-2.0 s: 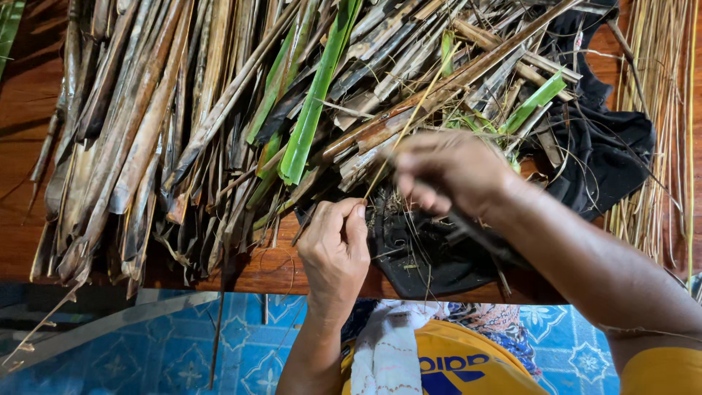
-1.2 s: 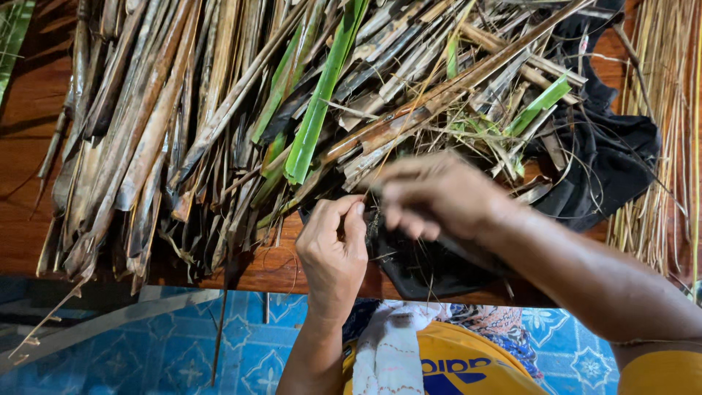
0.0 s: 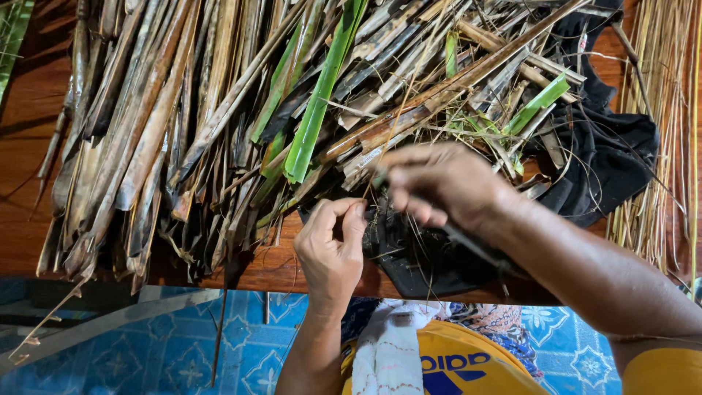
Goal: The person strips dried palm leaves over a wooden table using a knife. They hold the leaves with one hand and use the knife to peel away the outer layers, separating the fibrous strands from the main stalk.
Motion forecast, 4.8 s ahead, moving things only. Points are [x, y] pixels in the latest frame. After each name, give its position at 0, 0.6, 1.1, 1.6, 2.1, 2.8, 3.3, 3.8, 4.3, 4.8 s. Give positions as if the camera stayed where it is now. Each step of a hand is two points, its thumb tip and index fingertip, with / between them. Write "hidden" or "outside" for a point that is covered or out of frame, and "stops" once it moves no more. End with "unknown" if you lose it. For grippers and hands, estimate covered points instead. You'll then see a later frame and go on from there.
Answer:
knife: [455, 234] [473, 202] [447, 239] [469, 212] [448, 237] [468, 226] [468, 226] [468, 226] [468, 226] [424, 205]
thin palm midrib: [406, 99] [425, 106] [413, 128] [424, 116] [420, 119] [405, 207] [570, 115] outside hidden hidden
wide orange-brown leaf strip: [466, 79] [466, 79] [466, 79] [466, 79] [466, 79] [466, 79] [466, 79] [466, 79] [466, 79] [521, 93]
narrow orange-brown leaf strip: hidden hidden hidden hidden hidden [422, 104] [422, 104] [422, 104] [422, 104] [443, 90]
left hand: [356, 202]/[364, 206] [355, 214]/[361, 219] [350, 203]/[356, 203] [348, 212]/[356, 215] [357, 213]/[358, 206] [321, 222]/[332, 212] unknown
right hand: [398, 176]/[382, 164] [431, 131]/[407, 123] [382, 198]/[366, 190] [422, 142]/[412, 146] [383, 181]/[379, 192] [448, 149]/[434, 132] [572, 208]/[573, 159] outside [603, 194]/[601, 173] [429, 223]/[427, 191]

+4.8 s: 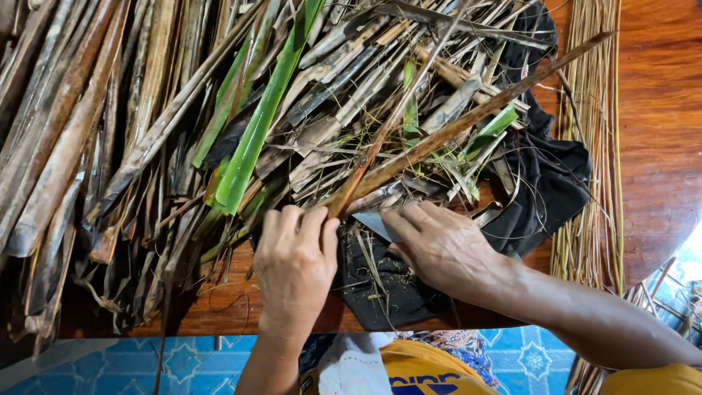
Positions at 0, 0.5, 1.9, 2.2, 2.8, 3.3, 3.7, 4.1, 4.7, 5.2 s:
knife: [382, 227] [412, 206] [386, 254] [399, 238] [402, 224] [393, 190] [390, 197] [398, 195] [364, 218] [368, 223]
long dark dried palm leaf: [175, 110] [175, 110] [211, 78] [200, 91] [292, 76] [423, 81] [397, 95] [345, 91] [377, 74] [390, 78]
wide orange-brown leaf strip: [472, 118] [443, 148] stops
narrow orange-brown leaf strip: [397, 112] [341, 98] [355, 93] [355, 93] [355, 93] [355, 93] [355, 93] [355, 93] hidden hidden
left hand: [334, 218]/[323, 213] [326, 200]/[309, 187] [138, 217]/[130, 201] [127, 230]/[118, 222] [223, 221]/[218, 225] [385, 239]/[371, 226] [382, 229]/[380, 218] [338, 221]/[339, 218] [335, 217]/[338, 214] [344, 215]/[358, 226]
right hand: [387, 246]/[384, 213] [410, 242]/[403, 223] [402, 272]/[377, 242] [409, 259]/[397, 244] [414, 243]/[393, 212] [403, 206]/[382, 172] [404, 213]/[375, 183] [405, 208]/[378, 185] [374, 226]/[346, 192] [382, 230]/[352, 200]

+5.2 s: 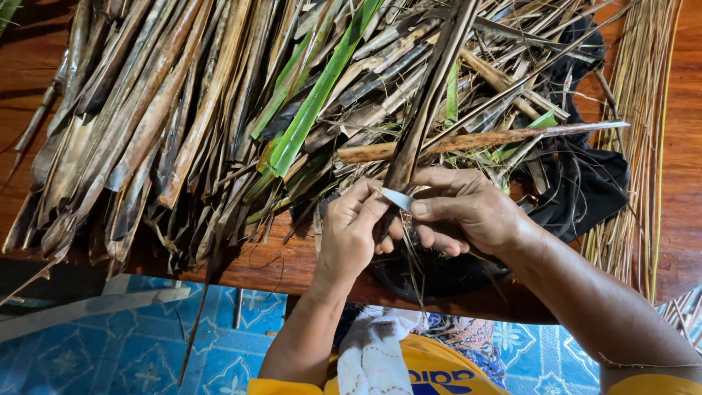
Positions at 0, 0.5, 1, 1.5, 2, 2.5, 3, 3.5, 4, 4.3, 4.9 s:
knife: [404, 203] [426, 229] [400, 220] [430, 246] [406, 220] [481, 235] [449, 127] [415, 197] [445, 209] [440, 218] [436, 213]
long dark dried palm leaf: [437, 77] [457, 77] [541, 96] [542, 106] [406, 75] [429, 77] [478, 105] [447, 93] [495, 75] [487, 88] [490, 103]
left hand: [383, 193]/[394, 204] [383, 211]/[393, 219] [398, 214]/[412, 227] [389, 237]/[412, 219] [362, 226]/[365, 239] [371, 217]/[387, 228] [386, 241]/[403, 252] [383, 235]/[367, 199] [399, 199]/[400, 165] [396, 198]/[397, 170] [383, 187]/[389, 166]
right hand: [416, 210]/[392, 180] [429, 228]/[400, 191] [408, 221]/[385, 197] [430, 246]/[406, 240] [422, 226]/[397, 213] [414, 224]/[393, 212] [460, 155]/[448, 134] [404, 189]/[397, 168] [421, 178]/[416, 158] [417, 184]/[412, 167] [416, 184]/[409, 171]

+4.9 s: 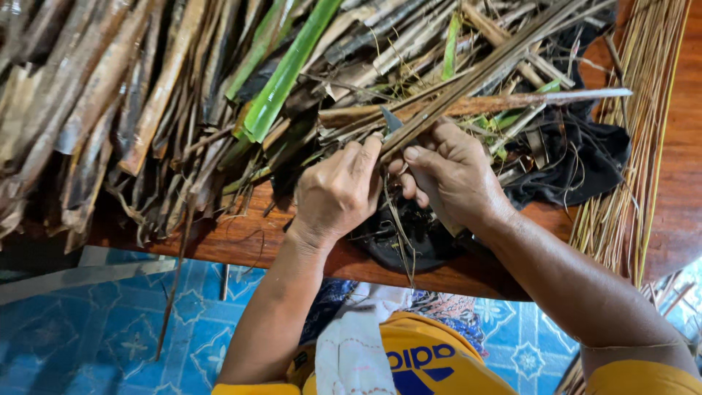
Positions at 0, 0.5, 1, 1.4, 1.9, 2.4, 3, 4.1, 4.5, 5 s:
knife: [428, 187] [432, 178] [427, 183] [415, 184] [418, 179] [417, 161] [472, 144] [440, 142] [437, 128] [491, 85]
long dark dried palm leaf: [494, 64] [536, 28] [531, 21] outside outside outside [479, 34] outside outside outside
wide orange-brown leaf strip: [477, 105] [477, 105] [477, 105] [477, 105] [477, 105] [477, 105] [538, 69] outside stops
left hand: [371, 158]/[379, 134] [377, 158]/[382, 131] [374, 164]/[376, 138] [370, 163]/[368, 134] [381, 166]/[372, 138] [389, 169]/[369, 131] [410, 128]/[410, 94] [427, 133]/[402, 102] [409, 132]/[401, 116] [405, 126]/[406, 119]
right hand: [407, 155]/[401, 140] [415, 151]/[409, 139] [406, 156]/[401, 151] [397, 159]/[393, 158] [392, 149]/[387, 159] [405, 144]/[395, 140] [443, 146]/[426, 141] [423, 115]/[410, 86] [425, 111]/[411, 99] [483, 80]/[476, 69]

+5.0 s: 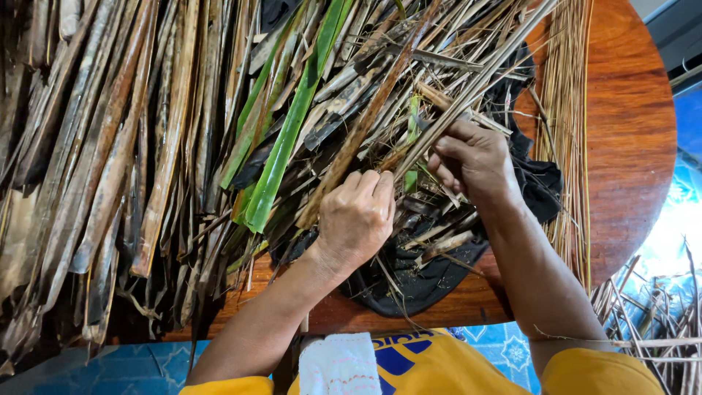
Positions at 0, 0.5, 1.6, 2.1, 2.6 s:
knife: [450, 148] [581, 118] [447, 130] [425, 150] [424, 167]
long dark dried palm leaf: [477, 82] [496, 101] [357, 40] [396, 53] [450, 55]
left hand: [385, 188]/[386, 183] [376, 177]/[376, 181] [320, 132]/[316, 130] [351, 146]/[348, 144] [389, 171]/[382, 153]
right hand: [443, 145]/[435, 135] [591, 97]/[597, 83] [450, 135]/[440, 116] [434, 155]/[421, 129] [412, 144]/[398, 127]

